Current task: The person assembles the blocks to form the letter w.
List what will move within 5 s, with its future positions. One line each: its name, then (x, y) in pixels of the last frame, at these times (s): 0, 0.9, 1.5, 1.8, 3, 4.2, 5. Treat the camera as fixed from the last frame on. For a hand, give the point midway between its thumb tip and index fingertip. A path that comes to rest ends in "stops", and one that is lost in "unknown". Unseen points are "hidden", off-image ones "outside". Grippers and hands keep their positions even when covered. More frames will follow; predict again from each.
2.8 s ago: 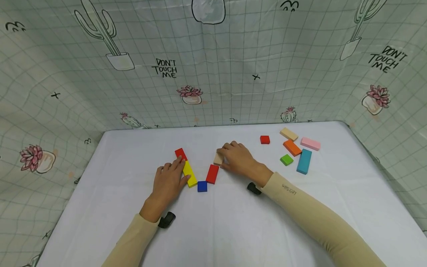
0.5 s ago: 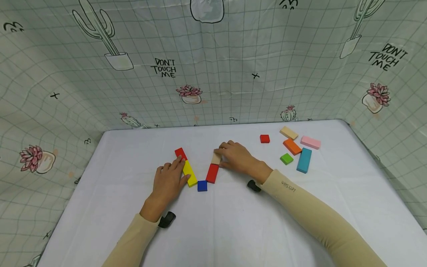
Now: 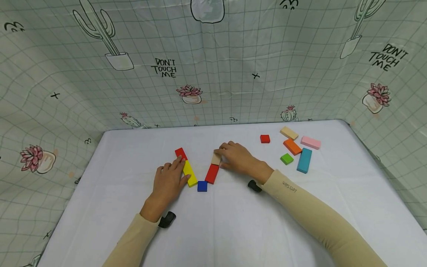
small red square block: (265, 139) (265, 139) (265, 139) (265, 139) (265, 139) (265, 139) (243, 148)
left hand: (190, 168) (190, 168) (214, 168) (218, 169) stops
right hand: (219, 159) (222, 160) (221, 160) (221, 159) (237, 146) (266, 140) (245, 149)

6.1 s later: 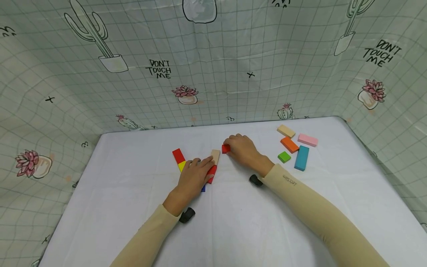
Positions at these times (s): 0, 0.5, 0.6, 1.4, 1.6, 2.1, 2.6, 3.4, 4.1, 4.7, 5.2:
right hand: (228, 149) (226, 149) (226, 149) (230, 148) (234, 149) (248, 149) (274, 146) (291, 146) (289, 146) (287, 146) (281, 144)

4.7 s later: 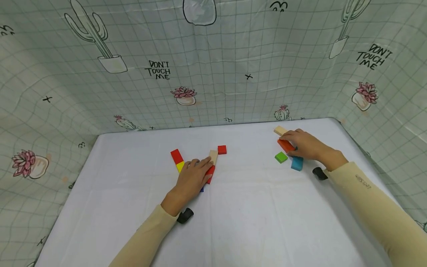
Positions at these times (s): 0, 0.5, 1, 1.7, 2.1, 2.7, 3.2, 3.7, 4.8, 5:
orange rectangular block: (286, 146) (281, 144) (261, 147) (240, 158) (236, 159) stops
right hand: (284, 147) (278, 144) (261, 148) (238, 159) (234, 160) (233, 161) (234, 160) (234, 159) (273, 147) (285, 145)

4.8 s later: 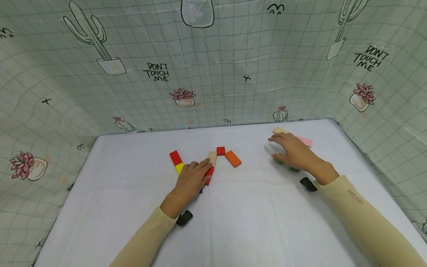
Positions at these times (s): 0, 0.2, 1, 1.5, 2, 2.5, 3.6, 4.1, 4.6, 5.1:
pink rectangular block: (305, 141) (305, 141) (305, 141) (302, 142) (302, 145) (302, 146) (292, 146) (268, 158) (255, 170) (248, 176)
right hand: (272, 148) (284, 145) (305, 143) (304, 143) (303, 146) (301, 146) (290, 147) (267, 156) (253, 168) (247, 176)

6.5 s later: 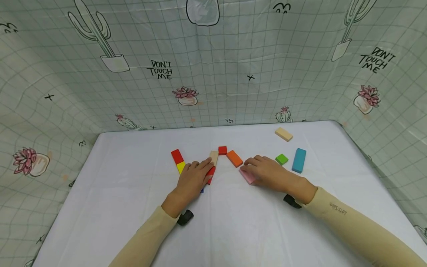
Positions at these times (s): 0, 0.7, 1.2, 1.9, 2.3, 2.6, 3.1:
left hand: (215, 170) (215, 170) (215, 170) (215, 170) (215, 170) (215, 171) (226, 167)
right hand: (247, 175) (246, 174) (246, 173) (250, 172) (260, 168) (268, 164) (280, 162)

